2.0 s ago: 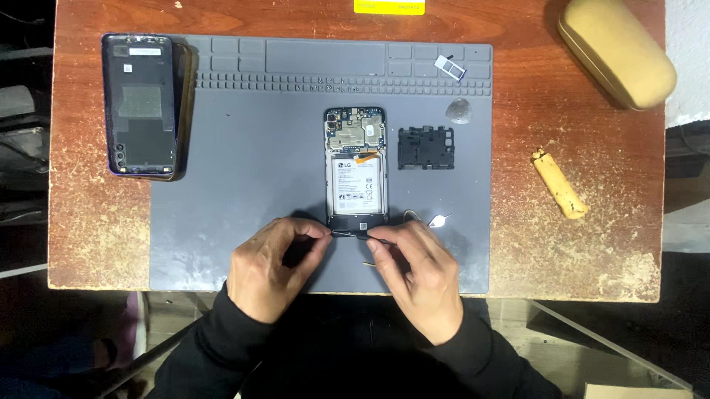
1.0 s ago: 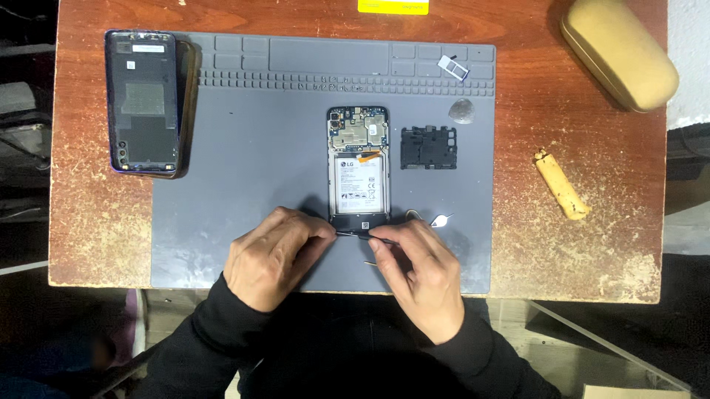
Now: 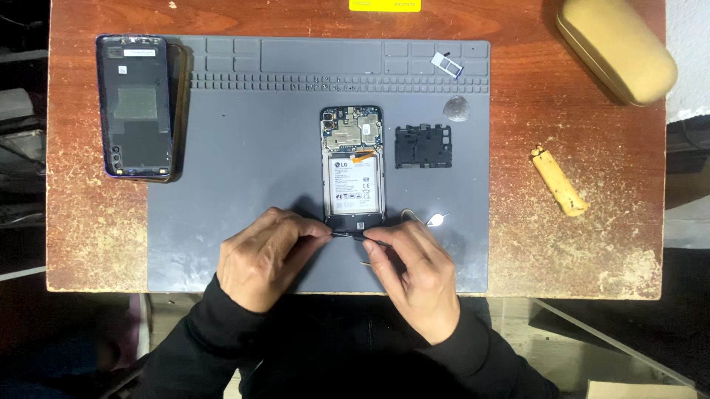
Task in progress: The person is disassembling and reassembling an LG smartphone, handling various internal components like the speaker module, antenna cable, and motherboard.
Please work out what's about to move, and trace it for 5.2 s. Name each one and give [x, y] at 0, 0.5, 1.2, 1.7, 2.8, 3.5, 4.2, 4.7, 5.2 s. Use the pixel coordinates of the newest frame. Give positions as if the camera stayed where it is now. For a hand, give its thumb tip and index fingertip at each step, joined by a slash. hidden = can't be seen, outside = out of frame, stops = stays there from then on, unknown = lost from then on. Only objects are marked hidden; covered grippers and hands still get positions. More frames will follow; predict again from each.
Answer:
small black screwdriver: [361, 236] [361, 236] [361, 236] [363, 236] [338, 236] [336, 236] [312, 242] [295, 245] [292, 245]
thin beige cable with gray tab: [407, 211] [407, 211] [407, 211] [407, 211] [407, 211] [407, 211] [393, 219] [382, 226] [420, 206]
right hand: [370, 243]/[371, 235] [370, 243]/[371, 235] [370, 243]/[370, 234] [373, 241]/[372, 234] [353, 239]/[347, 234] [352, 239]/[348, 235] [314, 235]/[337, 237] [384, 248]/[379, 227] [430, 218]/[422, 215]

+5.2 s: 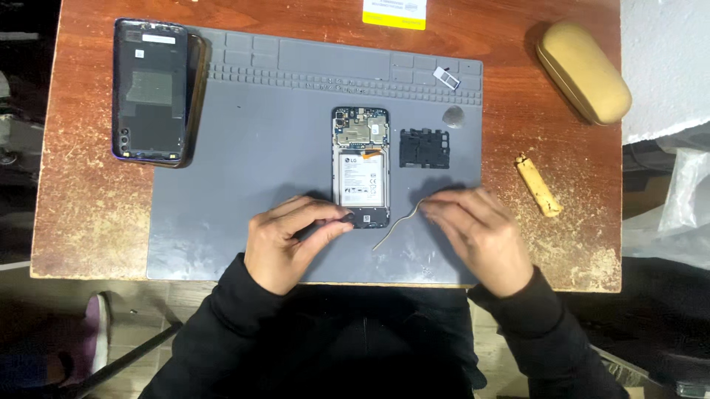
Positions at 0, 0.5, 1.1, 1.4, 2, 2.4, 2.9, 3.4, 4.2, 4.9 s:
thin beige cable with gray tab: [420, 203] [435, 197] [501, 93] [486, 91] stops
left hand: [349, 224]/[346, 215] [352, 222]/[348, 213] [350, 227]/[345, 214] [350, 227]/[345, 215] [339, 231]/[338, 220] [342, 233]/[340, 223] [335, 229]/[332, 216] [338, 235]/[335, 215] stops
right hand: [430, 213]/[424, 211] [448, 200]/[449, 193] [524, 101]/[528, 95] [391, 217]/[383, 179] [320, 228]/[367, 228] [322, 233]/[360, 232] [329, 236]/[323, 211] [323, 238]/[355, 234] [321, 233]/[357, 233] [323, 239]/[347, 227]

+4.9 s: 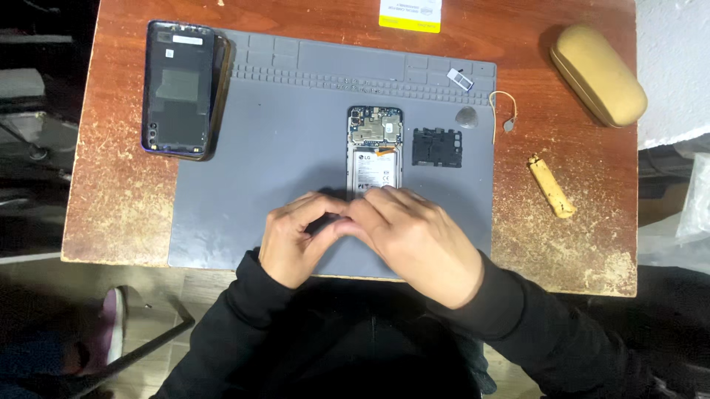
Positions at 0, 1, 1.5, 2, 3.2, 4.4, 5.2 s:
small black screwdriver: hidden [338, 207] [333, 207] [335, 202] [337, 205] [392, 250] [456, 261]
left hand: [354, 225]/[349, 213] [347, 217]/[344, 211] [354, 216]/[346, 208] [356, 215]/[346, 207] [355, 216]/[346, 209] [396, 262]/[394, 249] [330, 94]/[327, 92]
right hand: [337, 229]/[360, 218] [545, 201]/[561, 195] unknown

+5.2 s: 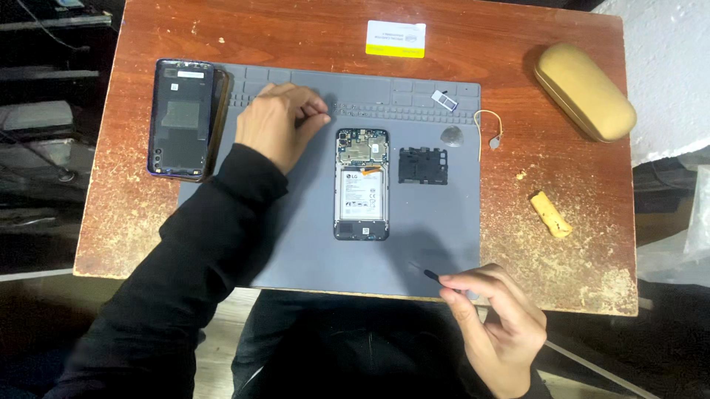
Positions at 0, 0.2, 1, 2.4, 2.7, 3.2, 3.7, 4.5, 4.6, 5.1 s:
small black screwdriver: [437, 278] [449, 279] [445, 280] [393, 246] stops
left hand: [322, 117]/[319, 116] [324, 114]/[320, 116] [333, 126]/[325, 130] [356, 231]/[353, 232] [357, 232]/[352, 231] [358, 229]/[351, 232] [362, 228]/[353, 232] [356, 233]/[351, 233] stops
right hand: [447, 286]/[448, 284] [459, 288]/[460, 285] [453, 287]/[456, 285] [402, 254]/[403, 250] [404, 253]/[403, 250] stops

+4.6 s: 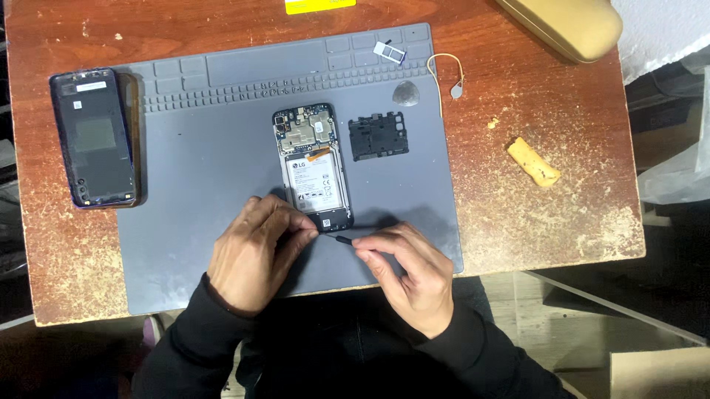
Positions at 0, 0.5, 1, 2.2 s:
small black screwdriver: [348, 241] [349, 240] [350, 236] [331, 234]
right hand: [362, 249]/[358, 246] [363, 248]/[361, 244] [364, 239]/[364, 234] [343, 239]/[345, 231]

